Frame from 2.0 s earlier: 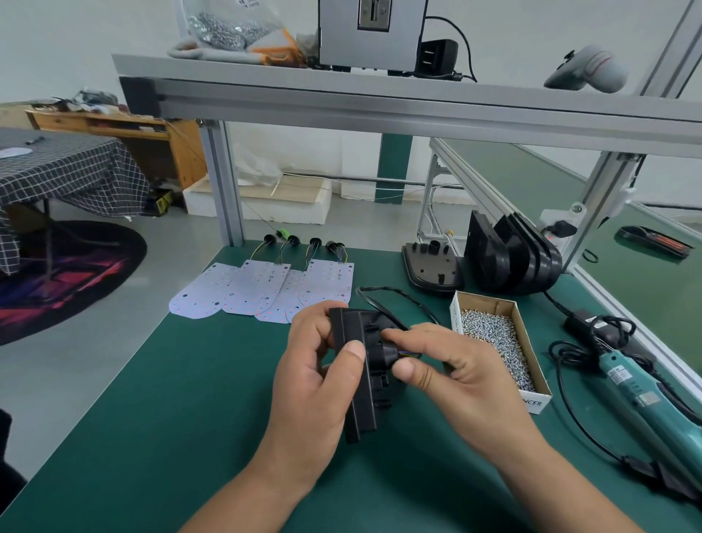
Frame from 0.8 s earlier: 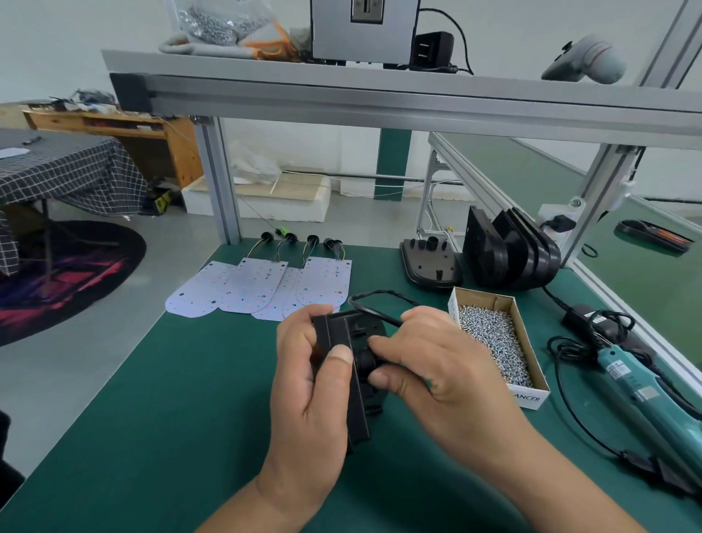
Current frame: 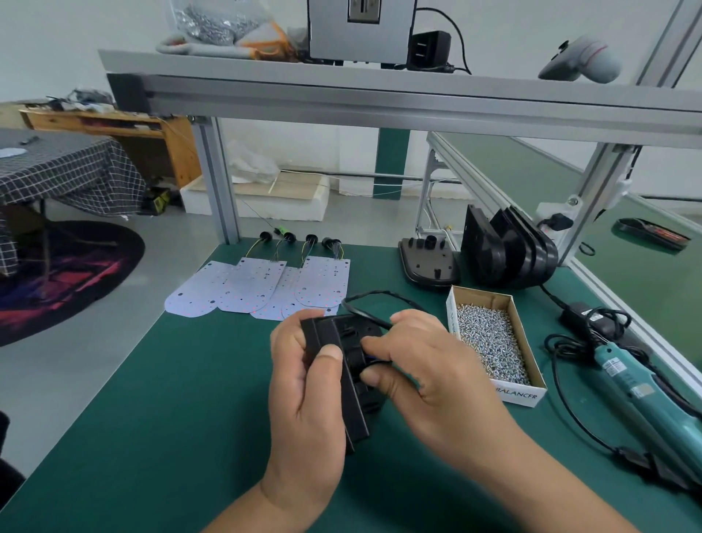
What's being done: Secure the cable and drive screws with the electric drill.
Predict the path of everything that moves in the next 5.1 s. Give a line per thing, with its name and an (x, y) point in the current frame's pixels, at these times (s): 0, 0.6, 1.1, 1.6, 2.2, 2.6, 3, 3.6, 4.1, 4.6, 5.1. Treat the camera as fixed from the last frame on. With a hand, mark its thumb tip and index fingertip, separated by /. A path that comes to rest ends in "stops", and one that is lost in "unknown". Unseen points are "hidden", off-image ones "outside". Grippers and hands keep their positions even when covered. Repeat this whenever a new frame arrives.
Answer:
black lamp housing with white LED board: (347, 378) (408, 328) (385, 408) (393, 392) (426, 407) stops
teal electric screwdriver: (652, 400) (652, 400) (652, 400) (652, 400) (658, 404) (668, 353) (626, 350) (622, 351) (621, 351) (630, 319) (546, 312)
left hand: (329, 348)/(335, 322) (337, 329)/(333, 321) (362, 364)/(340, 382) (362, 378)/(350, 325) (375, 371)/(359, 319) (371, 353)/(345, 304) (505, 349)/(501, 346) (500, 352)/(505, 357) (501, 315)/(509, 322) (417, 328)/(440, 317) (409, 349)/(425, 346)
right hand: (365, 356)/(366, 350) (451, 313)/(439, 285) (414, 341)/(407, 334) (540, 314)/(539, 317) (618, 415)/(654, 399) (629, 304)/(616, 306) (595, 306)/(579, 315) (591, 307)/(576, 317) (592, 306)/(580, 314) (613, 281)/(590, 282) (544, 273)/(542, 275)

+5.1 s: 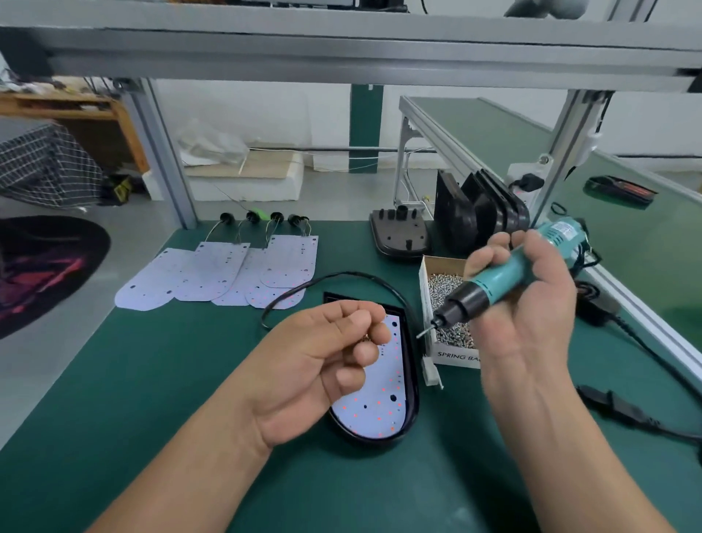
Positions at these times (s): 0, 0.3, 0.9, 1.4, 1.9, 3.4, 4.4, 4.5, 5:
black lamp housing with white LED board: (378, 379) (378, 379) (378, 379) (378, 379) (378, 379) (378, 379) (364, 372) stops
teal electric screwdriver: (508, 275) (520, 278) (523, 276) (521, 272) (521, 277) (506, 286) (458, 345) (450, 351) hidden
small silver screw: hidden hidden (395, 336) (395, 338) (397, 340) (396, 348) (369, 397) (367, 398) (362, 406)
left hand: (370, 326)/(386, 321) (387, 338)/(396, 328) (392, 350)/(399, 340) (390, 348)/(399, 341) (387, 348)/(394, 340) (390, 360)/(398, 347) (344, 352)/(317, 369) stops
right hand: (511, 235)/(509, 237) (517, 234)/(512, 237) (513, 233)/(512, 236) (515, 231)/(512, 229) (518, 233)/(516, 233) (505, 247)/(499, 239) (452, 264)/(432, 257) (449, 264)/(430, 256) (436, 273)/(414, 255)

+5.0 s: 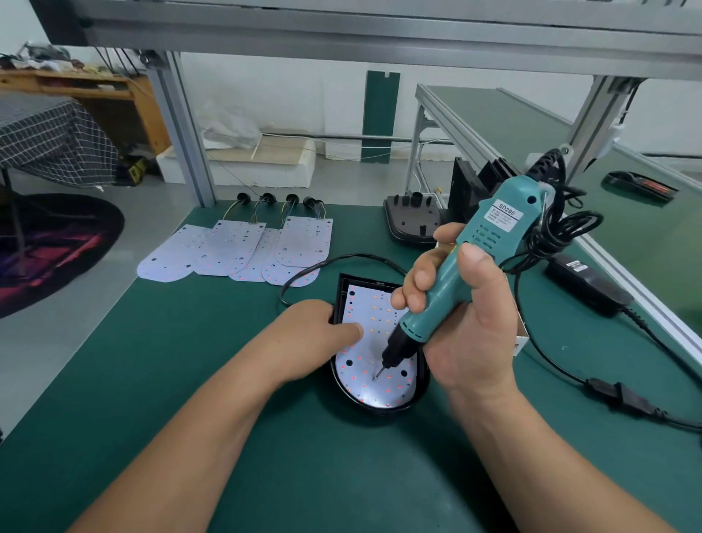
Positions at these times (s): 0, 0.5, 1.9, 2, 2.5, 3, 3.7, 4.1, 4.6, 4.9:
black lamp housing with white LED board: (375, 343) (371, 344) (407, 344) stops
teal electric screwdriver: (463, 268) (446, 261) (521, 249) (524, 250) (523, 249) (529, 248) (532, 246) (537, 244) stops
left hand: (358, 329)/(335, 341) (357, 329)/(329, 333) (317, 276)/(315, 301) (320, 283)/(331, 272) (393, 301)/(396, 316) (394, 318)/(399, 311) (396, 320)/(401, 313) (400, 323)/(402, 311) stops
right hand: (456, 249)/(434, 232) (455, 247)/(404, 239) (523, 219)/(510, 225) (525, 220)/(516, 226) (539, 217)/(516, 221) (530, 220)/(519, 219) (531, 221)/(523, 215) (537, 221)/(528, 214) (534, 223)/(525, 215) (531, 223)/(526, 210)

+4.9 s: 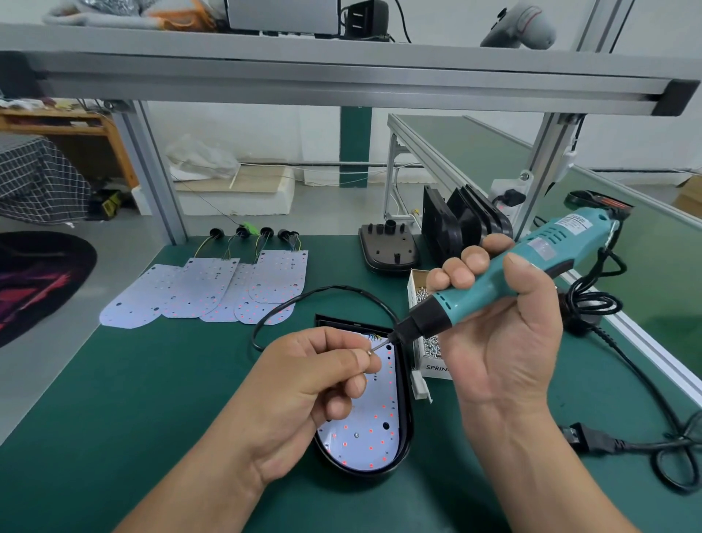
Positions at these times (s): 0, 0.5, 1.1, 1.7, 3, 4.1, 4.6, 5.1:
teal electric screwdriver: (499, 276) (495, 280) (512, 285) (493, 280) (445, 265) (453, 267) (448, 266) (438, 269)
small silver screw: (371, 352) (371, 352) (396, 335) (399, 353) (397, 360) stops
left hand: (369, 368)/(371, 359) (366, 362)/(371, 351) (325, 317)/(318, 333) (346, 369)/(327, 377) (346, 369)/(334, 377) (351, 366)/(338, 377) (365, 367)/(339, 364) (361, 370)/(314, 367)
right hand: (492, 258)/(486, 246) (483, 260)/(483, 250) (495, 267)/(500, 263) (463, 277)/(470, 266) (433, 258)/(417, 261) (453, 254)/(421, 264) (447, 258)/(418, 260) (427, 265)/(408, 265)

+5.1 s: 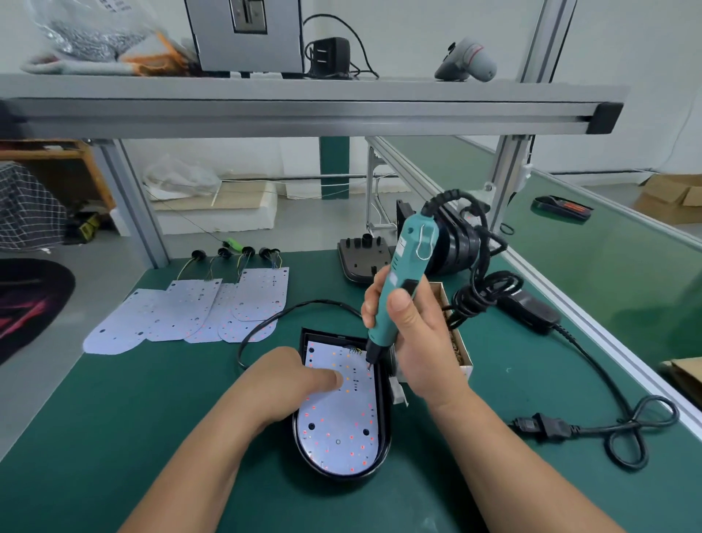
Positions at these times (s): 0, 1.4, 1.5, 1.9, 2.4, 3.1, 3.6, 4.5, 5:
black lamp housing with white LED board: (341, 403) (338, 408) (338, 408) (338, 408) (338, 408) (338, 408) (338, 408) (327, 419) (330, 420)
teal electric screwdriver: (401, 282) (456, 282) (457, 282) (452, 283) (451, 284) (436, 299) (445, 295) (396, 276) (388, 280)
small silver screw: hidden (348, 358) (348, 360) (350, 361) (349, 363) (342, 357) (351, 350) (317, 361) (314, 369)
left hand: (340, 380)/(295, 380) (346, 364)/(360, 364) (342, 369)/(358, 359) (343, 375)/(349, 361) (343, 374)/(351, 365) (341, 367)/(344, 342) (301, 349)/(306, 352) (316, 387)/(313, 396) (316, 385)/(305, 402)
right hand: (390, 279)/(375, 279) (486, 254)/(448, 257) (485, 254)/(449, 256) (476, 257)/(441, 258) (471, 258)/(435, 259) (473, 269)/(433, 278) (480, 266)/(443, 275) (394, 259)/(384, 265) (385, 267)/(374, 271)

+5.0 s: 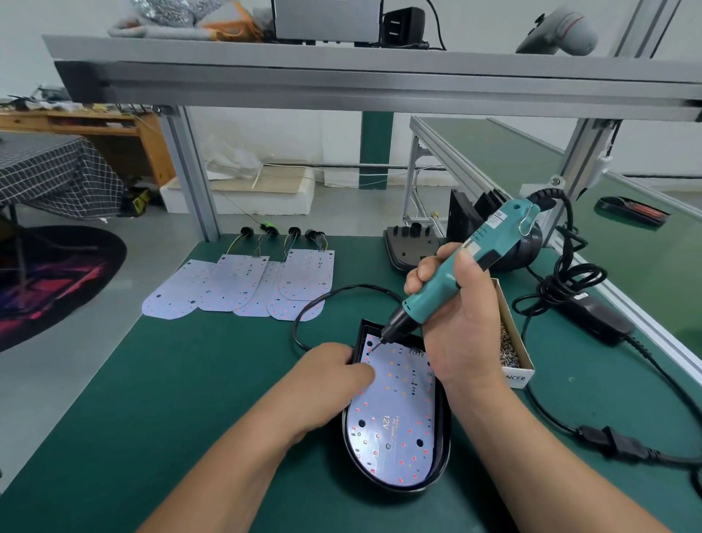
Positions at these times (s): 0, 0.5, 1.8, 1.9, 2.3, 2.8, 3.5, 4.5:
black lamp housing with white LED board: (395, 408) (395, 408) (398, 403) (400, 399) (399, 388) (397, 383) (379, 347) (373, 318)
teal electric screwdriver: (461, 268) (435, 263) (556, 293) (571, 313) (565, 331) (557, 329) (626, 368) (626, 368)
black cable with white connector: (362, 286) (362, 286) (362, 286) (362, 286) (362, 286) (362, 286) (357, 282) (457, 340)
left hand: (366, 371)/(352, 387) (368, 368)/(353, 375) (361, 366)/(339, 371) (360, 364)/(339, 368) (356, 357)/(343, 361) (352, 355)/(338, 357) (347, 337)/(356, 352) (337, 316)/(357, 320)
right hand: (455, 254)/(440, 258) (400, 260)/(397, 253) (539, 251)/(521, 270) (541, 274)/(538, 292) (527, 335)/(539, 309) (532, 349)/(533, 322) (449, 380)/(421, 369) (488, 293)/(479, 288)

